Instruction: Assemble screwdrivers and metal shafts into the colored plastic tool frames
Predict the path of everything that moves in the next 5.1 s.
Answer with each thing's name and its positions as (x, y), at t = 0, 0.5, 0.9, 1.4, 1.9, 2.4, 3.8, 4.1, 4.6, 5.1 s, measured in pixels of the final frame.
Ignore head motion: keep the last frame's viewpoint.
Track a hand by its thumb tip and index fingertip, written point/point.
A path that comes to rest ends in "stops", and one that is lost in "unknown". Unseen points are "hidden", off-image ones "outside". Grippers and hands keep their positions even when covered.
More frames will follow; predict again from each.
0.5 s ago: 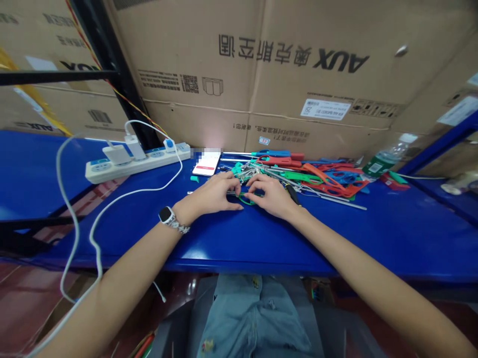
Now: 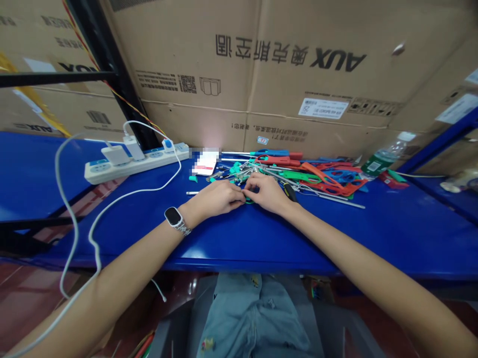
right hand: (244, 190)/(246, 195) (246, 192)/(246, 196) (249, 194)/(248, 196) (250, 198)/(251, 197) (253, 195)/(253, 193) (256, 196)/(256, 196) (256, 195)/(256, 196) (255, 195)/(251, 194) (257, 194)/(253, 197) (257, 194)/(255, 198)

